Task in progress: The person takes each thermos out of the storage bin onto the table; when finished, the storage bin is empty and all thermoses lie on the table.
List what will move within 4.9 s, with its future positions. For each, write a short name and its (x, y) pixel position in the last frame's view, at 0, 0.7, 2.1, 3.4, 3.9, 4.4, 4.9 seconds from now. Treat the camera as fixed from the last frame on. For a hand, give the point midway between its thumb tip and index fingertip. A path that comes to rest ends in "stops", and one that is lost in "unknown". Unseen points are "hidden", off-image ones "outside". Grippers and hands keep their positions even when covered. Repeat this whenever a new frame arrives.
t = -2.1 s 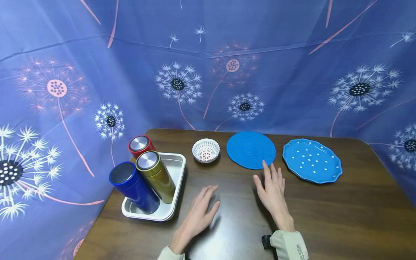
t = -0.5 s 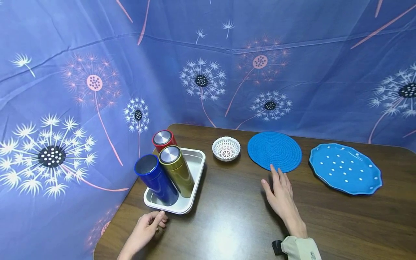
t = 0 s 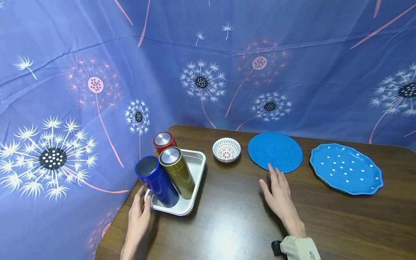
gold thermos: (179, 173) (179, 173) (179, 173) (177, 173) (179, 166) (185, 154) (213, 153)
right hand: (270, 173) (264, 171) (195, 168) (179, 171) (181, 164) (187, 152) (216, 152)

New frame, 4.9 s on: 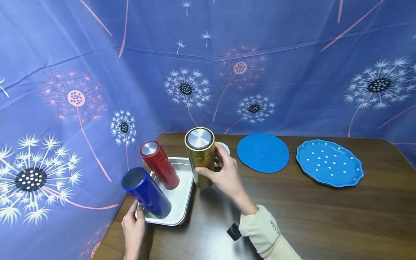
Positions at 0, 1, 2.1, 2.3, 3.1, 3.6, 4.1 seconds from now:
gold thermos: (202, 158) (280, 168) (286, 172) stops
right hand: (204, 157) (287, 164) (293, 169) (293, 169) (300, 177) (303, 192) (280, 197)

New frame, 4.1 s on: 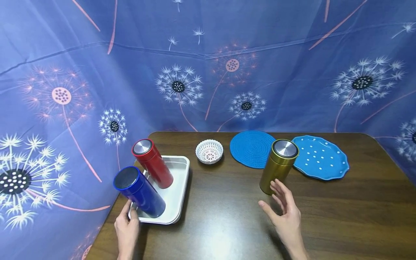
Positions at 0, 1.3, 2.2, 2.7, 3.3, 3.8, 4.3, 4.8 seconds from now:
blue thermos: (140, 192) (140, 192) (140, 192) (139, 192) (139, 192) (140, 191) (136, 185) (147, 175)
right hand: (273, 192) (180, 177) (149, 184) (143, 187) (139, 191) (140, 190) (137, 184) (148, 174)

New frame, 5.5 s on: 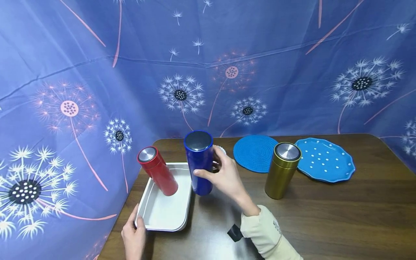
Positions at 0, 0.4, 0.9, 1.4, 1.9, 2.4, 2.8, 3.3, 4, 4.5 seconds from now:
blue thermos: (200, 163) (231, 159) (241, 166) (242, 168) stops
right hand: (202, 159) (234, 154) (246, 161) (246, 164) (247, 165) (250, 170) (256, 182) (244, 196) (208, 182) (188, 168)

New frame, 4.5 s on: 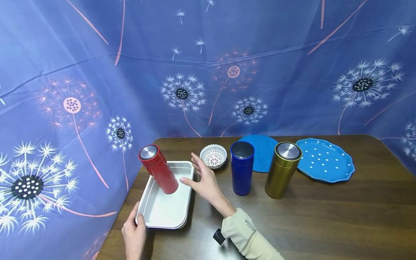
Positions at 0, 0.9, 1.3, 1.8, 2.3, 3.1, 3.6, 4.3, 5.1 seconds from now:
red thermos: (159, 169) (159, 169) (159, 169) (159, 169) (160, 169) (172, 155) (193, 155) (204, 162) (208, 167)
right hand: (189, 167) (170, 158) (165, 158) (157, 161) (158, 162) (172, 151) (193, 150) (205, 157) (209, 160)

